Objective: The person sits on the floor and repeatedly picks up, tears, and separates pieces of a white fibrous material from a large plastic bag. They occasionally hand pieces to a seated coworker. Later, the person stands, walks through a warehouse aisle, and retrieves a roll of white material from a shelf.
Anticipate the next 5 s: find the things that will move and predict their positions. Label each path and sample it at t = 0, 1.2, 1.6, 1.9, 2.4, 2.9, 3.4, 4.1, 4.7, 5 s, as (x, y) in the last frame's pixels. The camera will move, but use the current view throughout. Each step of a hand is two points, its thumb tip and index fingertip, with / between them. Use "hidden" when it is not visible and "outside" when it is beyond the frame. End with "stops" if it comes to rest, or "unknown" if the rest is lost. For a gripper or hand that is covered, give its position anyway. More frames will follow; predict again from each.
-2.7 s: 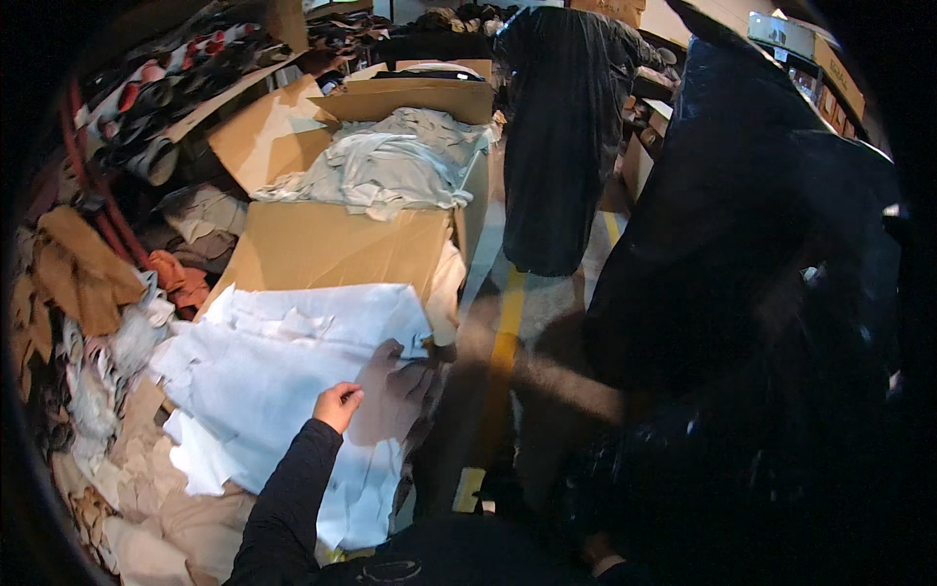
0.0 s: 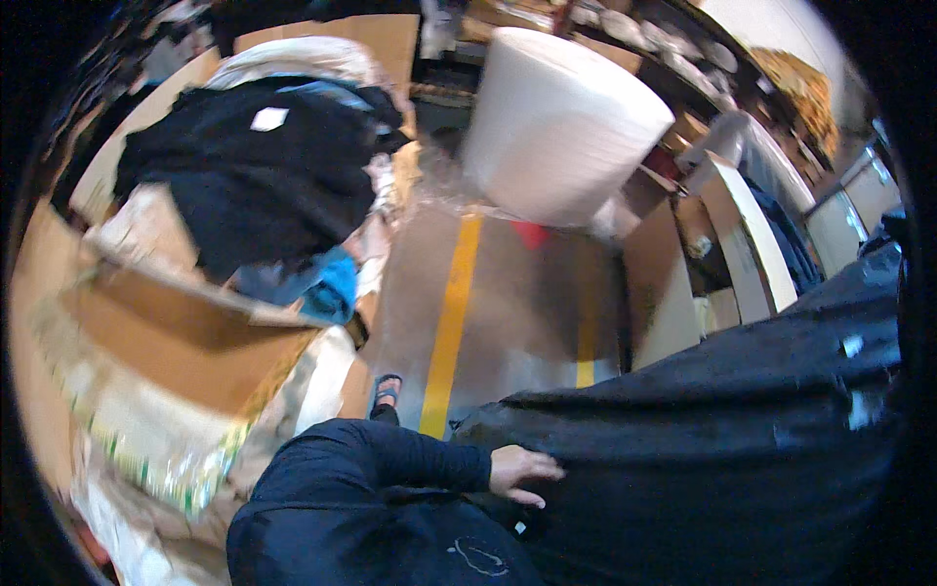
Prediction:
left hand: (534, 508)/(563, 474) (559, 123)/(557, 122) (631, 104)/(629, 97) (628, 84)/(621, 76) (637, 89)/(632, 81) (665, 102)/(664, 97) (665, 106)/(663, 104) (663, 107)/(660, 104) (665, 110)/(663, 107) (669, 110)/(666, 108)
right hand: (885, 226)/(886, 225) (670, 262)/(669, 266) (634, 201)/(635, 207) (643, 185)/(642, 189) (662, 189)/(661, 192) (673, 193)/(673, 199) (679, 178)/(680, 185) (682, 118)/(685, 119) (690, 124)/(692, 127) (690, 125)/(693, 129)

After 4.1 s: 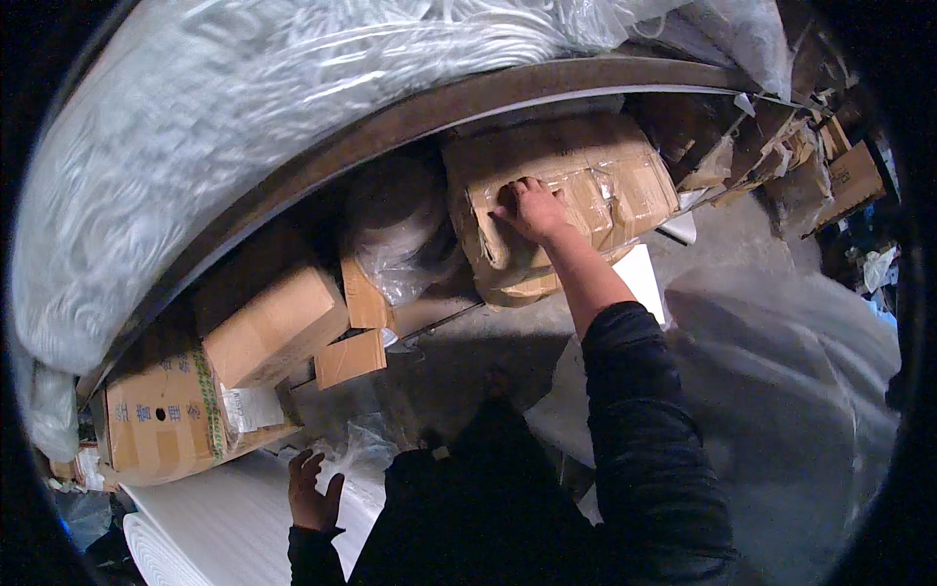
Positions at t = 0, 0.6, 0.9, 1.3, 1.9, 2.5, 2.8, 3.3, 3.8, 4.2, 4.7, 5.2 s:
cardboard box with green inner flaps: (558, 190) (565, 211) (565, 207) (565, 204) (559, 213) (550, 207) (545, 215) (548, 211) (559, 215) (565, 209) (553, 207) (553, 207)
clear plastic liner bag: hidden (580, 195) (580, 195) (580, 195) (580, 195) (555, 193) (547, 196) (534, 174) (541, 184) (550, 199) (582, 201) (563, 219)
left hand: (342, 479)/(323, 455) (365, 422)/(356, 396) (379, 412)/(370, 388) (432, 356)/(422, 324) (466, 204)/(465, 180) (424, 240)/(412, 220) (419, 267)/(404, 248) (427, 277)/(414, 260) (427, 274)/(419, 259) (435, 287)/(424, 271) (437, 358)/(416, 336) (408, 461)/(398, 458)
right hand: (498, 215)/(516, 188) (541, 311)/(560, 278) (549, 242)/(572, 233) (533, 234)/(552, 209) (510, 282)/(503, 257) (578, 208)/(619, 190) (577, 202)/(585, 200) (572, 133)/(565, 119) (521, 222)/(508, 234) (484, 247)/(485, 236) (504, 220)/(508, 213) (494, 258)/(500, 245)

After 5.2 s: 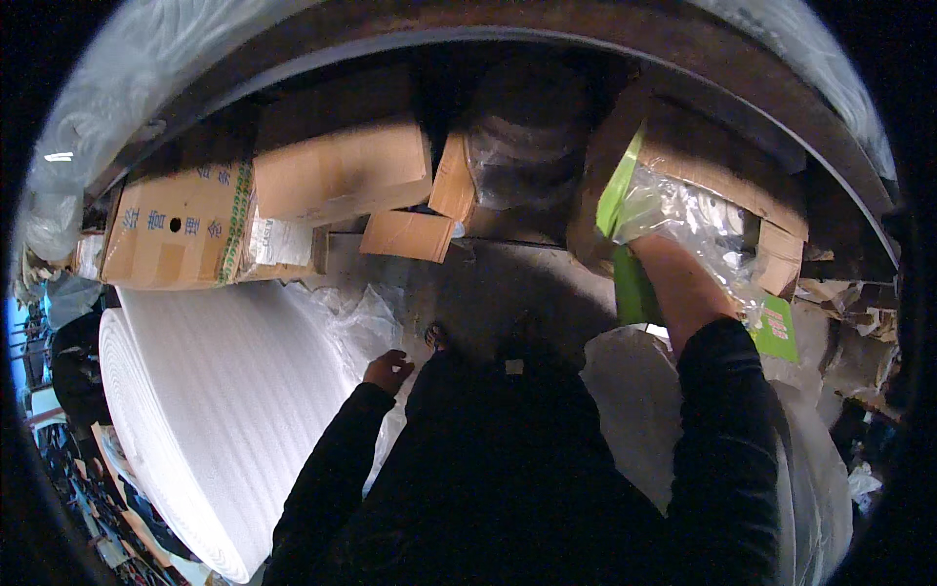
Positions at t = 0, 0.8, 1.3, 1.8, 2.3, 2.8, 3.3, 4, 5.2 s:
spool of shiny white twine: hidden (714, 193) (471, 354) (263, 407) (193, 410) (176, 402) (243, 301) (262, 253) (288, 402)
left hand: (412, 367)/(403, 356) (366, 407)/(362, 398) (371, 423)/(376, 357) (265, 434)/(251, 361) (230, 428)/(165, 401) (196, 396)/(140, 396) (204, 324)/(244, 263) (209, 286)/(251, 231) (259, 406)/(289, 383)
right hand: (607, 219)/(617, 210) (686, 206)/(705, 200) (539, 456)/(527, 363) (387, 405)/(390, 393) (386, 403)/(393, 387) (452, 376)/(468, 358) (457, 336)/(472, 337) (501, 286)/(511, 288) (472, 374)/(486, 364)

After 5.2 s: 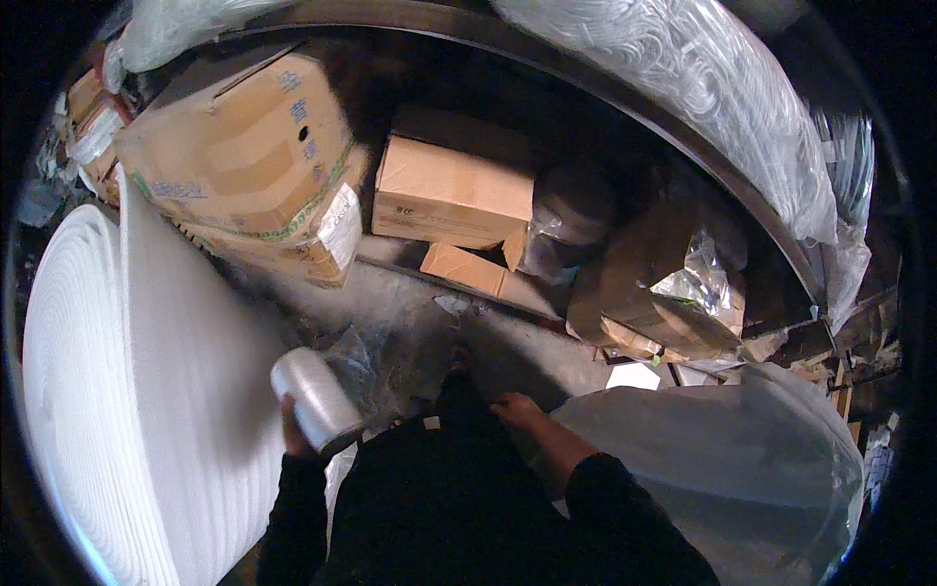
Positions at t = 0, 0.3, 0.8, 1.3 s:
spool of shiny white twine: (316, 398) (290, 422) (351, 282) (410, 166)
left hand: (280, 393)/(319, 378) (254, 423)/(286, 399) (322, 274)/(344, 269) (406, 154)/(395, 150)
right hand: (490, 409)/(498, 404) (482, 396)/(489, 394) (484, 393)/(490, 391) (523, 404)/(527, 401)

